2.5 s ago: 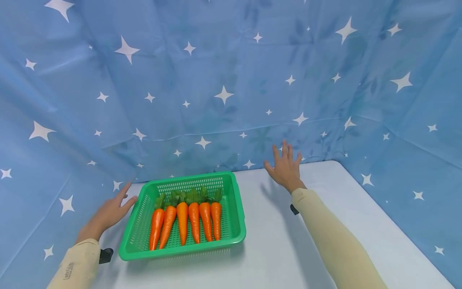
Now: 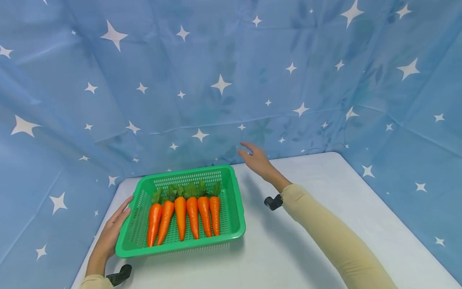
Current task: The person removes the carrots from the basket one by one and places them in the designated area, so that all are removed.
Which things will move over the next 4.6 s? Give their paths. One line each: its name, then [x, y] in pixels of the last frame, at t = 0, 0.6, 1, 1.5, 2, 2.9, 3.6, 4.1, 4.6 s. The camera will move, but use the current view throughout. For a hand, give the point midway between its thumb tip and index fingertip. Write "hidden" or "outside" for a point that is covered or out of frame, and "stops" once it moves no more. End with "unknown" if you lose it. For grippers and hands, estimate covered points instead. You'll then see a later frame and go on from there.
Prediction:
right hand: [242, 146] [220, 155] [214, 164] [209, 173] [206, 180] [204, 193] [210, 200] stops

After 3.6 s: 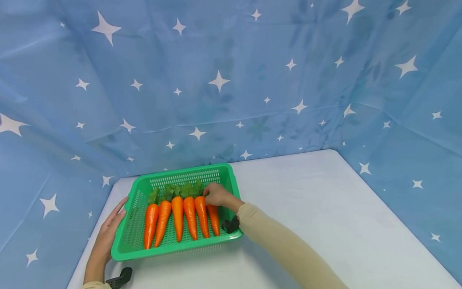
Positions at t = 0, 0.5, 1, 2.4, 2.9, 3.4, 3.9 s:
orange carrot with green leaves: [213, 213] [213, 212] [214, 212] [209, 204] [216, 195] [227, 189] [245, 187]
right hand: [208, 199] [210, 199] [210, 197] [205, 189] [210, 179] [222, 173] [243, 170]

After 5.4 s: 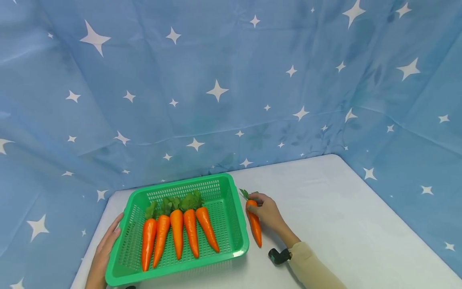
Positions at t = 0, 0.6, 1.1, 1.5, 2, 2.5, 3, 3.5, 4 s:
right hand: [252, 203] [253, 201] [259, 197] [265, 189] [265, 180] [259, 174] [246, 164] [228, 159] [208, 166]

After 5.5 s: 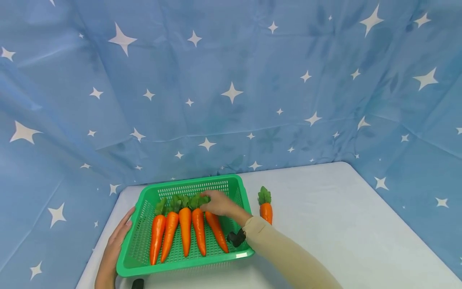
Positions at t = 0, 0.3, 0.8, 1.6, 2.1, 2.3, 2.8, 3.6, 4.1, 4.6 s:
orange carrot with green leaves: [215, 226] [215, 226] [216, 227] [215, 227] [214, 227] [213, 225] [212, 220] [212, 213] [227, 205] [245, 203]
right hand: [202, 203] [202, 209] [202, 215] [208, 216] [207, 214] [207, 213] [208, 207] [207, 196] [223, 189] [242, 185]

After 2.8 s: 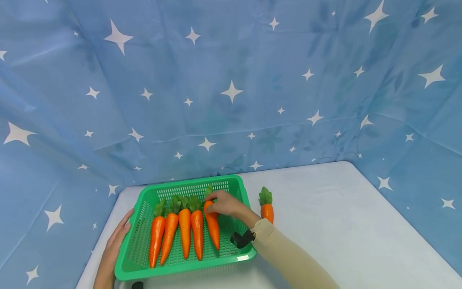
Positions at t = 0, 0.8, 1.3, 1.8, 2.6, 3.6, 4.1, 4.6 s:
orange carrot with green leaves: [212, 222] [211, 214] [227, 208] [246, 206] [276, 210] [284, 221] [283, 223] [280, 220]
right hand: [208, 208] [207, 198] [223, 190] [242, 186] [275, 192] [283, 205] [283, 205] [289, 195]

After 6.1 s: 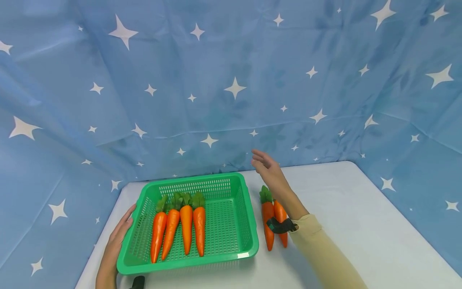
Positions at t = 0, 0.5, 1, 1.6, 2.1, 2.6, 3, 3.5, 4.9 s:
orange carrot with green leaves: [200, 227] [200, 227] [200, 227] [200, 227] [200, 227] [199, 228] [199, 228] [199, 229] [193, 221]
right hand: [255, 155] [227, 160] [208, 169] [194, 185] [193, 200] [192, 210] [193, 215] [195, 218] [191, 208]

